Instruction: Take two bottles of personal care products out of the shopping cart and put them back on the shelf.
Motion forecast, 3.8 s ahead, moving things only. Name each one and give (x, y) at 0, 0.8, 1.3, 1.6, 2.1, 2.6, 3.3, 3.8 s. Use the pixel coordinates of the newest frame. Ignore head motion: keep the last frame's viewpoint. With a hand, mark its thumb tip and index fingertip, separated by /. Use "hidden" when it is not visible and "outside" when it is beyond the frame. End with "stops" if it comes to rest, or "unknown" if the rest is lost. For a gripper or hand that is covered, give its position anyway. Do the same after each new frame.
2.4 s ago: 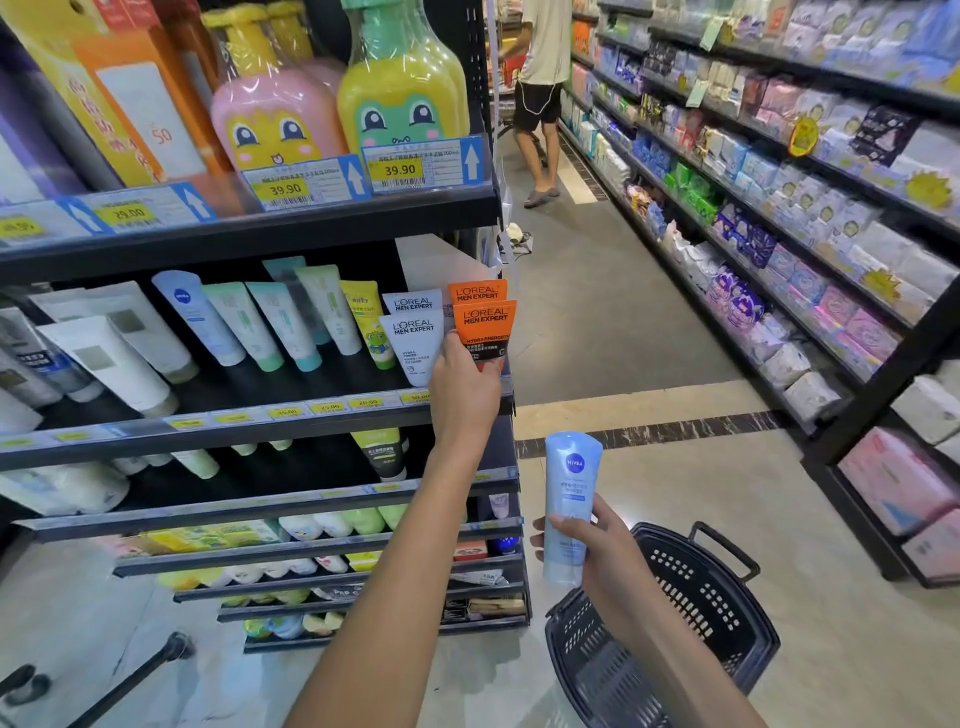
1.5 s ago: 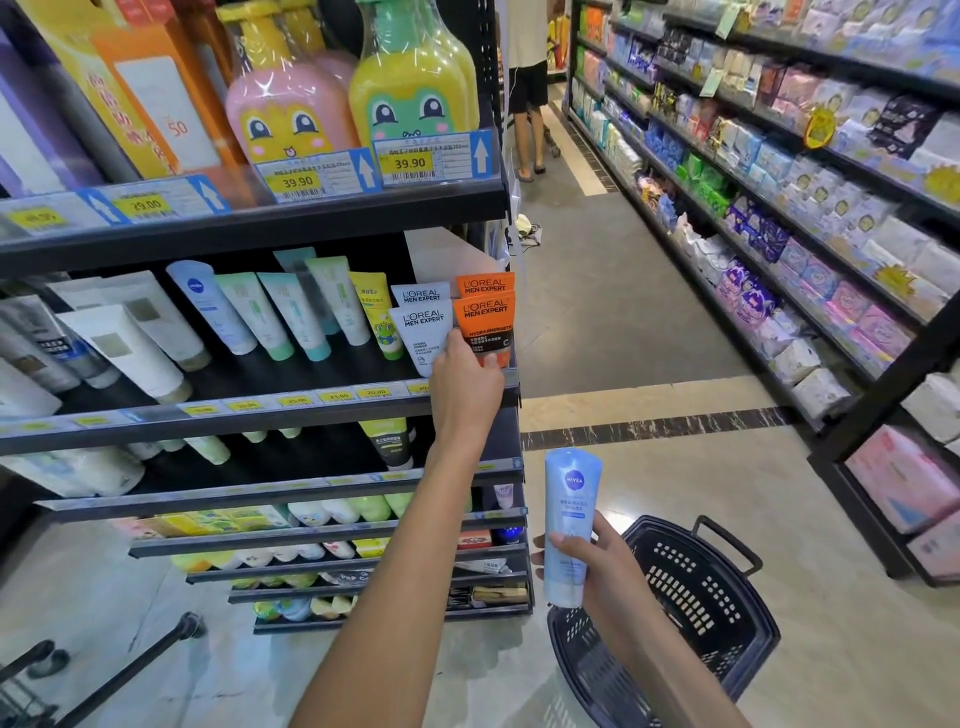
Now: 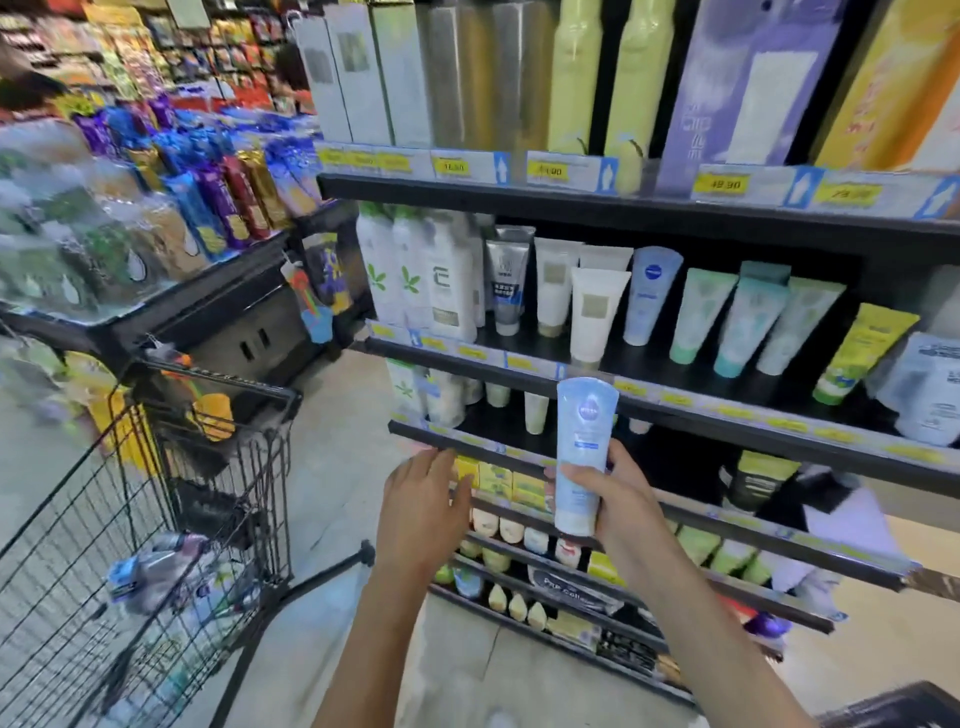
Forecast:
light blue Nivea tube: (582, 450) (533, 354) (631, 321) (647, 311) (640, 319) (639, 311) (607, 306) hidden
left hand: (463, 479)/(454, 461) (487, 356)/(488, 334) (542, 374)/(538, 364) (542, 370)/(538, 365) (541, 372)/(537, 366) (539, 370)/(535, 366) (418, 426)/(418, 408) (106, 624)/(94, 612)
right hand: (561, 469)/(570, 439) (525, 379)/(543, 358) (611, 339)/(642, 323) (626, 327)/(659, 310) (624, 342)/(652, 324) (617, 335)/(649, 323) (485, 428)/(499, 407) (191, 556)/(196, 525)

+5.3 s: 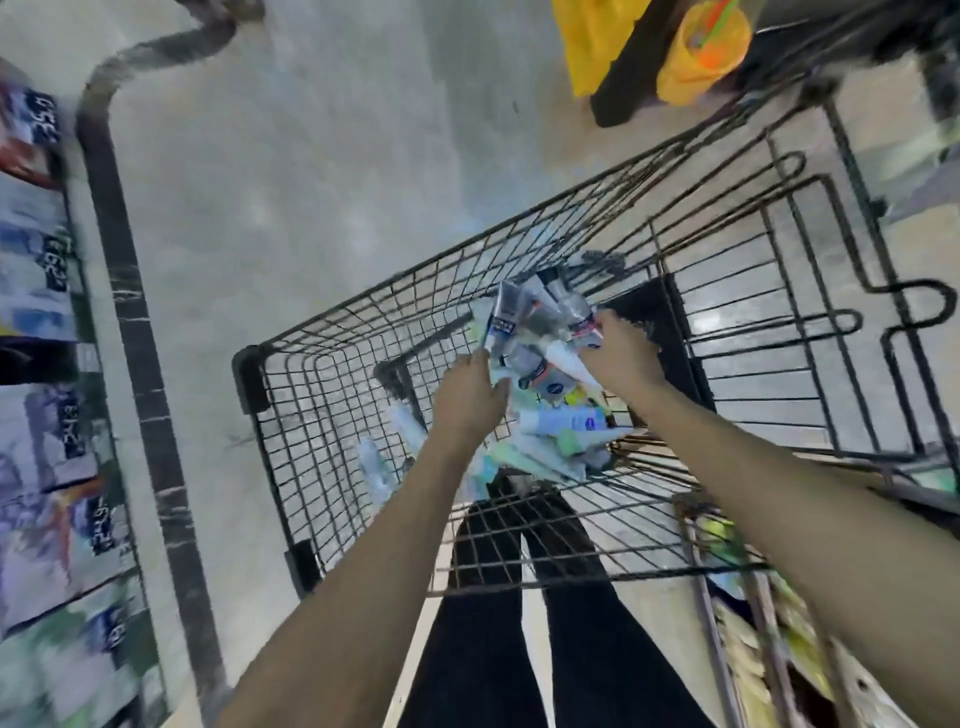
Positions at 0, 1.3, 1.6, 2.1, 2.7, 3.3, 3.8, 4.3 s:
silver MEN tube with blue band: (502, 320) (499, 359) (517, 418) (756, 696) outside outside outside outside
silver Nivea Men tube with red band: (578, 318) (587, 391) (640, 475) outside outside outside outside hidden
left hand: (506, 377)/(484, 353) (504, 404)/(493, 385) (529, 482)/(507, 440) outside/(713, 704) outside outside outside outside
right hand: (580, 347)/(594, 321) (581, 409)/(585, 358) (628, 498)/(655, 442) outside outside outside outside unknown

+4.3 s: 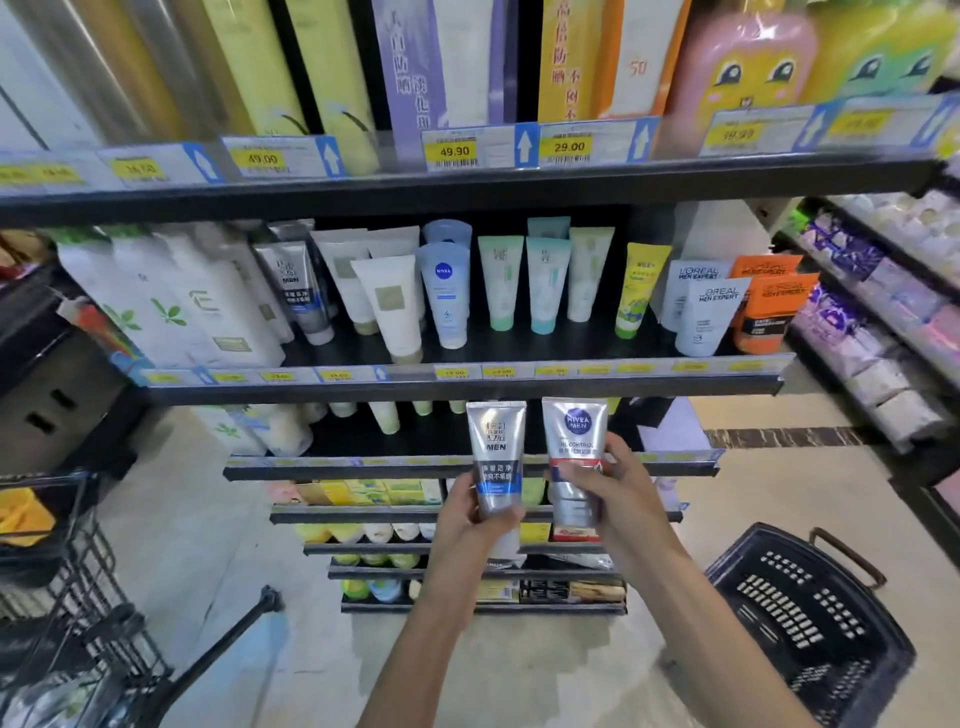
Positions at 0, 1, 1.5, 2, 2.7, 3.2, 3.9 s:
silver MEN tube with blue band: (498, 465) (539, 466) (564, 500) (592, 510) (599, 514) (592, 515) (565, 511)
silver Nivea Men tube with red band: (574, 459) (641, 464) (649, 462) (667, 428) (682, 404) (686, 392) (682, 402)
left hand: (526, 511)/(507, 475) (557, 515)/(542, 478) (573, 551)/(558, 514) (601, 550)/(590, 520) (605, 551)/(597, 520) (600, 555)/(592, 529) (578, 552)/(563, 522)
right hand: (556, 469)/(569, 436) (619, 473)/(634, 441) (632, 481)/(648, 455) (650, 444)/(667, 420) (668, 426)/(685, 390) (666, 409)/(688, 387) (683, 433)/(702, 415)

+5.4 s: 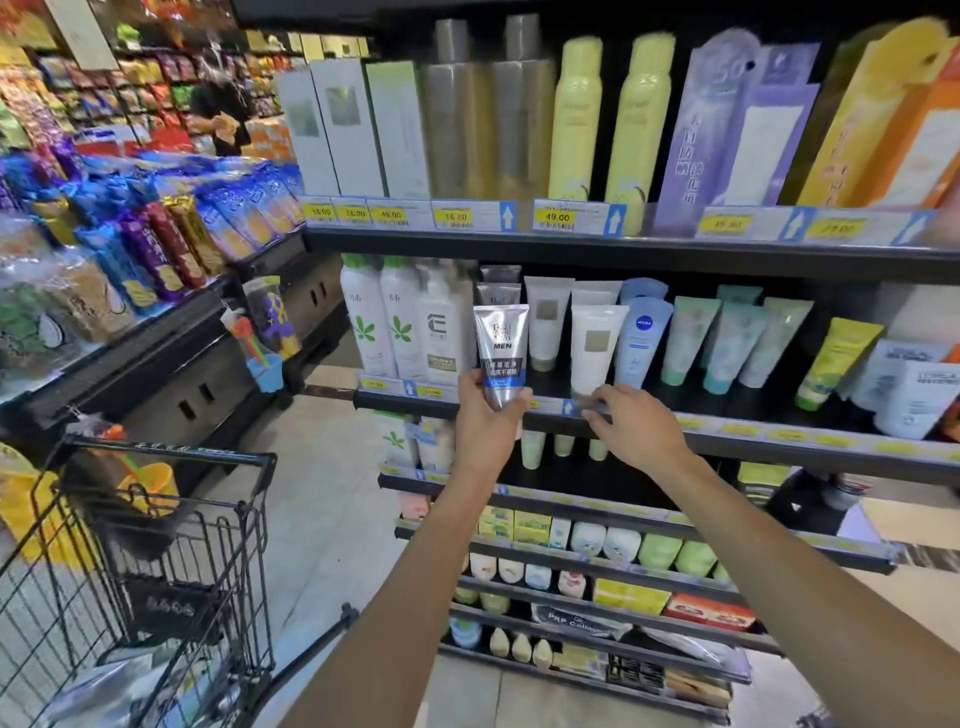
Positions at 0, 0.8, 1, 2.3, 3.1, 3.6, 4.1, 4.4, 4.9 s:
silver Nivea Men tube with orange band: hidden hidden hidden hidden (165, 715) (165, 715) (165, 715) (165, 715) outside
left hand: (526, 391)/(494, 371) (514, 367)/(495, 355) (510, 371)/(490, 362) (225, 689)/(201, 674) outside outside outside outside outside
right hand: (587, 412)/(597, 405) (589, 407)/(598, 412) (591, 409)/(599, 414) (283, 629)/(281, 603) outside/(73, 715) (31, 692)/(35, 686) (103, 717)/(109, 711) (123, 718)/(121, 703) (143, 717)/(121, 714)

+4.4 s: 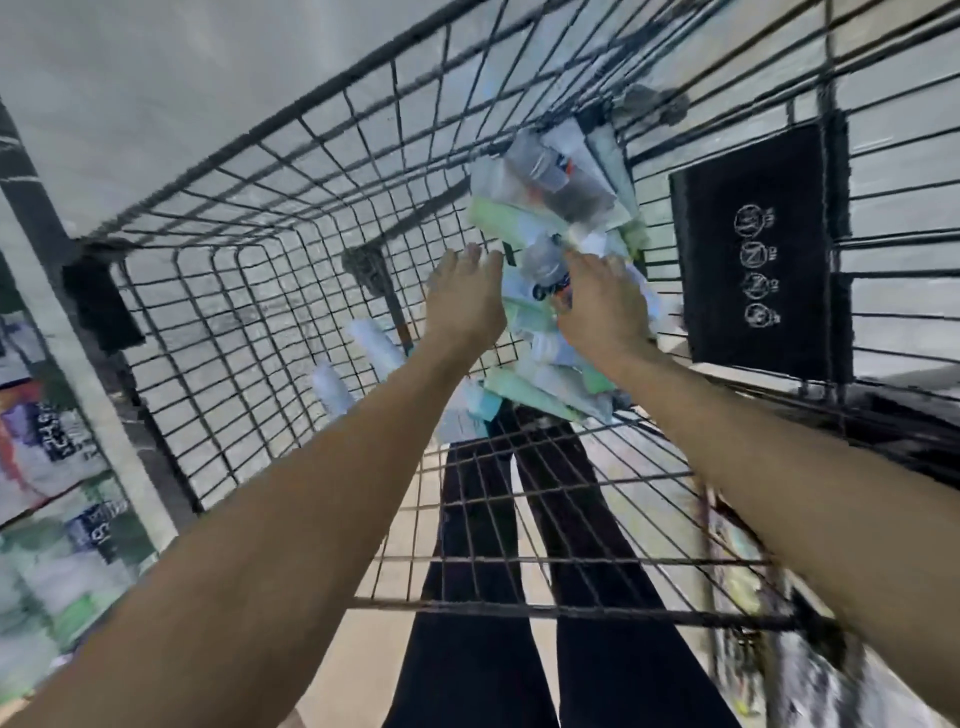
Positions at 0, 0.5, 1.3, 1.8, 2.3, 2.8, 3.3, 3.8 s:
silver Nivea Men tube with orange band: (549, 273) (537, 282) (706, 319) hidden outside outside outside outside
pale green tube with round dark green logo: (511, 224) (511, 224) (513, 354) hidden hidden outside outside outside
left hand: (482, 300)/(485, 259) (475, 296)/(473, 272) (535, 497)/(497, 392) unknown
right hand: (563, 300)/(571, 261) (569, 308)/(558, 268) (802, 424)/(816, 358) unknown

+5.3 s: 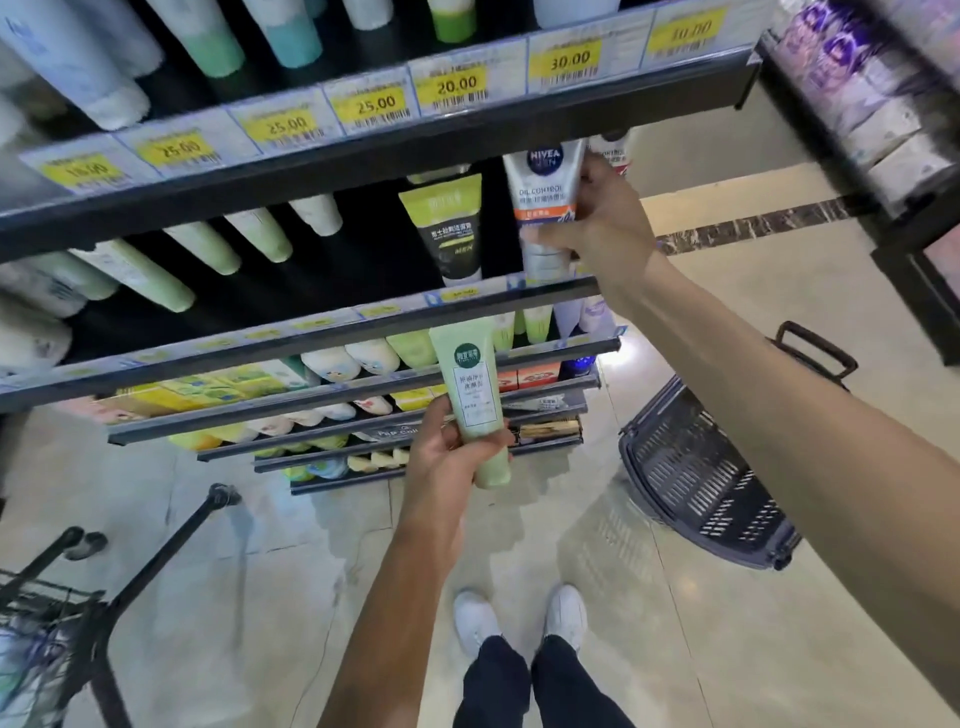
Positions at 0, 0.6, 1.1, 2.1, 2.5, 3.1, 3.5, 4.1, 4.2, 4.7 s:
silver Nivea Men tube with orange band: (545, 207) (538, 198) (535, 185) (531, 194) stops
pale green tube with round dark green logo: (473, 395) (476, 417) (468, 428) (252, 478) (132, 469) (132, 344) (170, 275) (233, 245) (234, 245) (189, 262)
left hand: (507, 444)/(484, 396) (510, 463)/(477, 412) (503, 472)/(472, 425) (338, 528)/(293, 456) (227, 500)/(180, 447) (189, 375)/(153, 348) (212, 292)/(170, 271) (263, 272)/(228, 256) (264, 271)/(228, 254) (165, 326)/(145, 309)
right hand: (522, 244)/(551, 182) (520, 233)/(551, 170) (519, 220)/(549, 168) (356, 291)/(358, 240) (233, 282)/(248, 236) (294, 333)/(325, 306) (321, 329)/(347, 311) (329, 332)/(350, 308) (330, 332)/(350, 307) (314, 374)/(288, 311)

